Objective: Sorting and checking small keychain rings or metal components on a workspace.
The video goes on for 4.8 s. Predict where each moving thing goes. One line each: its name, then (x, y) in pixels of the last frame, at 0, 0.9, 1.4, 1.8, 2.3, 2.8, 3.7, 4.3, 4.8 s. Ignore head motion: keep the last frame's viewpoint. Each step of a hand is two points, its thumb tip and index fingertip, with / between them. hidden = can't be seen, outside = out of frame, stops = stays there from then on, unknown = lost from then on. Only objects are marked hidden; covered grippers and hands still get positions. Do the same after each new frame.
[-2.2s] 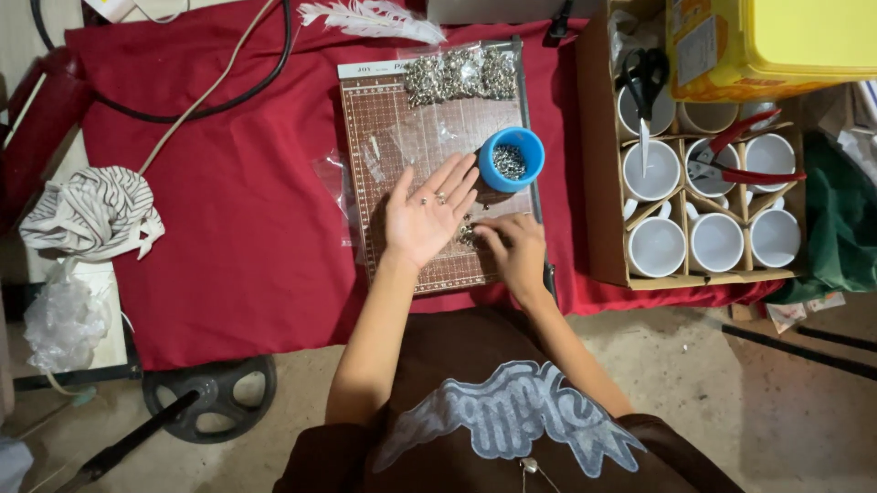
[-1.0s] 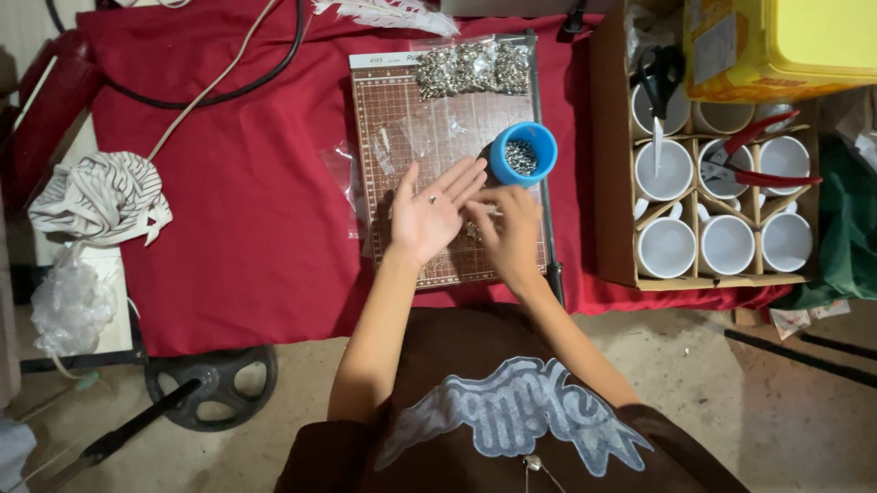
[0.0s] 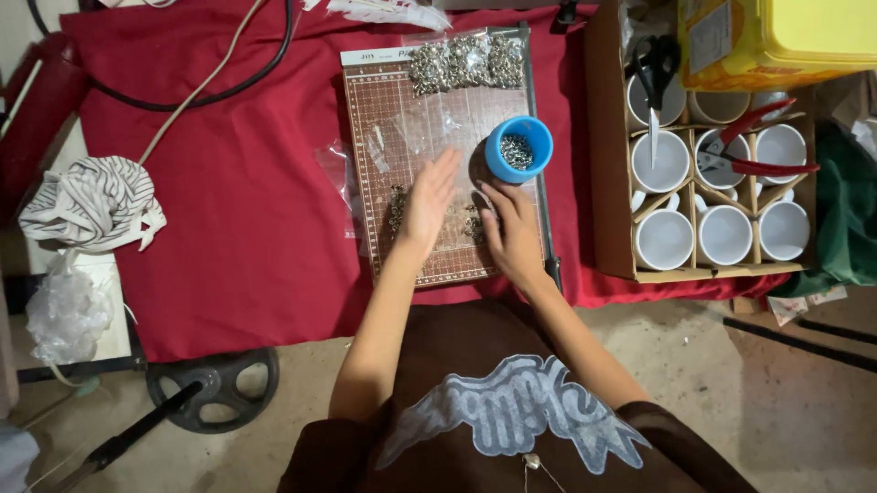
handful of small metal pieces: hidden hidden hidden (510, 153) (464, 183) (459, 197) (453, 187) (457, 199) (458, 199)
left hand: (424, 160)/(449, 146) (315, 183)/(338, 155) (371, 154)/(388, 138) (436, 138)/(468, 125) (454, 151)/(475, 162) (459, 169)/(490, 161) (418, 149)/(479, 141) (433, 160)/(485, 157) (433, 156)/(491, 151)
right hand: (484, 212)/(487, 186) (516, 161)/(509, 152) (522, 151)/(516, 151) (519, 144)/(509, 137) (478, 189)/(459, 170) (473, 202)/(465, 183) (504, 197)/(513, 187) (466, 198)/(473, 186) (493, 197)/(507, 178)

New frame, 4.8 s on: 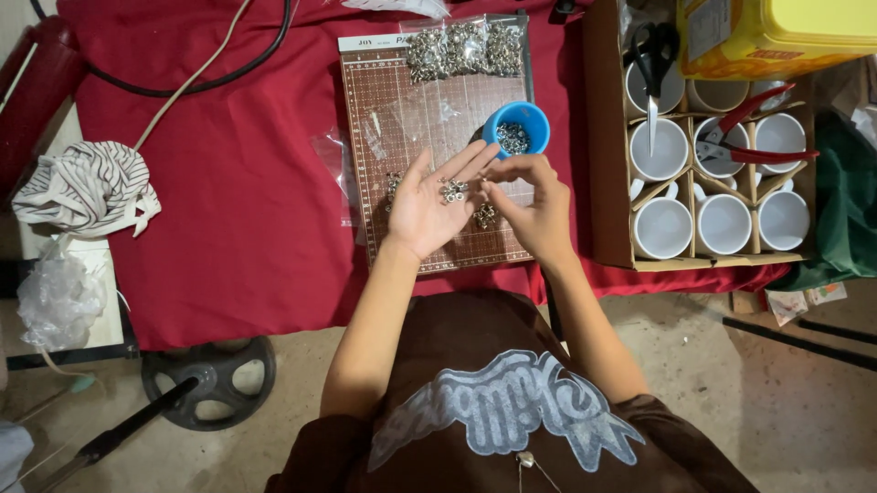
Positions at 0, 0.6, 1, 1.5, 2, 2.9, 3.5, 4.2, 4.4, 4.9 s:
right hand: (487, 188)/(501, 169) (487, 208)/(496, 191) (463, 199)/(466, 186) (492, 209)/(497, 202) (478, 196)/(485, 184) (473, 195)/(481, 187) (463, 197)/(463, 182) (458, 211)/(464, 197) (462, 207)/(470, 198) (446, 216)/(457, 204)

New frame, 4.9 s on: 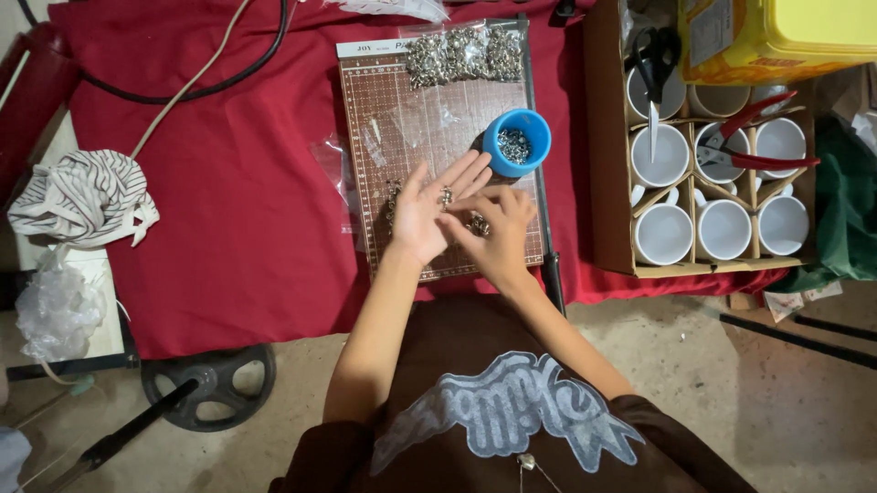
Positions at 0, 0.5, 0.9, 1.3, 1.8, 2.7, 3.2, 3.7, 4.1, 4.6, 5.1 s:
left hand: (423, 159)/(475, 152) (417, 158)/(470, 150) (418, 157)/(474, 152) (414, 158)/(469, 149) (420, 162)/(478, 155) (414, 155)/(471, 148) (408, 156)/(468, 146) (408, 156)/(469, 149) (414, 158)/(473, 149) (414, 156)/(477, 152) (402, 154)/(467, 149)
right hand: (445, 221)/(457, 209) (478, 227)/(488, 220) (444, 210)/(448, 196) (484, 226)/(490, 217) (453, 210)/(459, 198) (445, 216)/(456, 200) (484, 223)/(492, 216) (469, 211)/(477, 202) (473, 212)/(480, 202) (456, 195)/(466, 183) (487, 215)/(493, 206)

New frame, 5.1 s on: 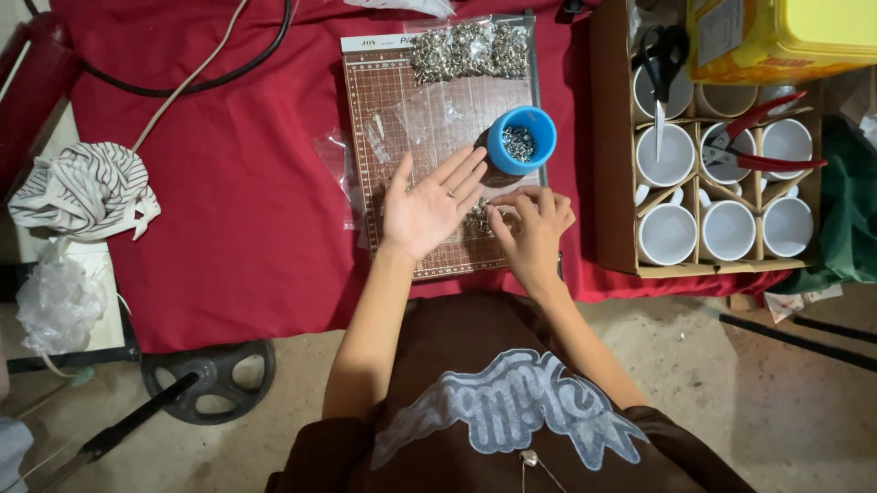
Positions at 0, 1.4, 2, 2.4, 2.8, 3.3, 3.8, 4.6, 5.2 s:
handful of small metal pieces: hidden hidden hidden hidden hidden (507, 135) (532, 103) (446, 170) (423, 173)
left hand: (406, 151)/(471, 146) (398, 155)/(421, 133) (417, 156)/(445, 141) (447, 160)/(475, 155) (447, 159)/(475, 152) (443, 146)/(471, 134) (452, 118)/(482, 107) (443, 136)/(481, 122) (417, 138)/(451, 115)
right hand: (490, 213)/(497, 204) (498, 170)/(520, 146) (497, 190)/(511, 150) (494, 179)/(507, 155) (508, 163)/(505, 153) (514, 148)/(503, 130) (520, 121)/(514, 101) (475, 183)/(470, 157) (498, 197)/(496, 189)

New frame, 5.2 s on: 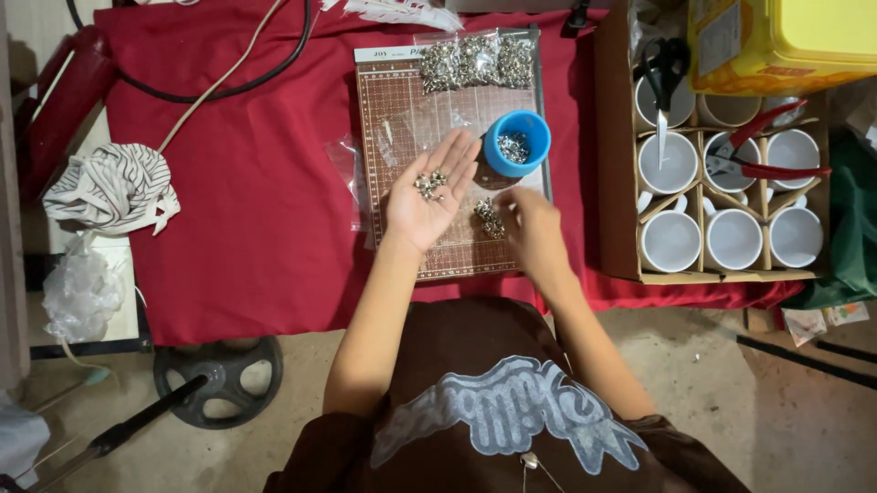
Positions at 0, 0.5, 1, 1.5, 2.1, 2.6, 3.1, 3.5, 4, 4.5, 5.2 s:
handful of small metal pieces: (430, 185) (445, 182) (448, 188) (439, 190) (452, 189) (454, 191) (444, 190) (444, 187) (451, 191) (439, 190) (431, 187)
left hand: (425, 152)/(458, 130) (436, 150)/(473, 128) (443, 156)/(478, 135) (433, 160)/(462, 136) (444, 161)/(479, 137) (450, 159)/(485, 140) (438, 160)/(469, 138) (436, 160)/(472, 141) (444, 163)/(483, 147) (431, 164)/(464, 143) (423, 161)/(457, 140)
right hand: (502, 209)/(500, 201) (451, 208)/(456, 194) (470, 218)/(479, 207) (504, 216)/(510, 212) (452, 211)/(459, 202) (458, 215)/(467, 208) (486, 219)/(490, 211) (460, 210)/(468, 200) (459, 206)/(467, 194) (488, 229)/(496, 222) (485, 228)/(496, 222)

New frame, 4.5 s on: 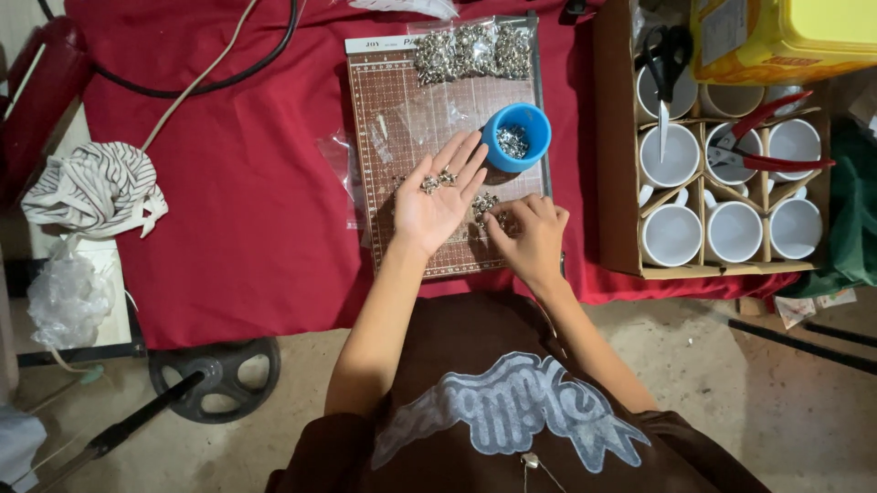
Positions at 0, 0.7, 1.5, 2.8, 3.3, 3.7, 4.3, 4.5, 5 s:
left hand: (428, 153)/(463, 131) (419, 151)/(455, 128) (430, 152)/(463, 130) (432, 154)/(465, 132) (444, 157)/(484, 140) (436, 158)/(472, 137) stops
right hand: (488, 220)/(496, 213) (485, 219)/(496, 212) (485, 216)/(493, 212) (505, 212)/(515, 197) (465, 198)/(469, 182) (495, 218)/(503, 204) (484, 209)/(493, 203) (483, 215)/(492, 205) (487, 225)/(494, 217)

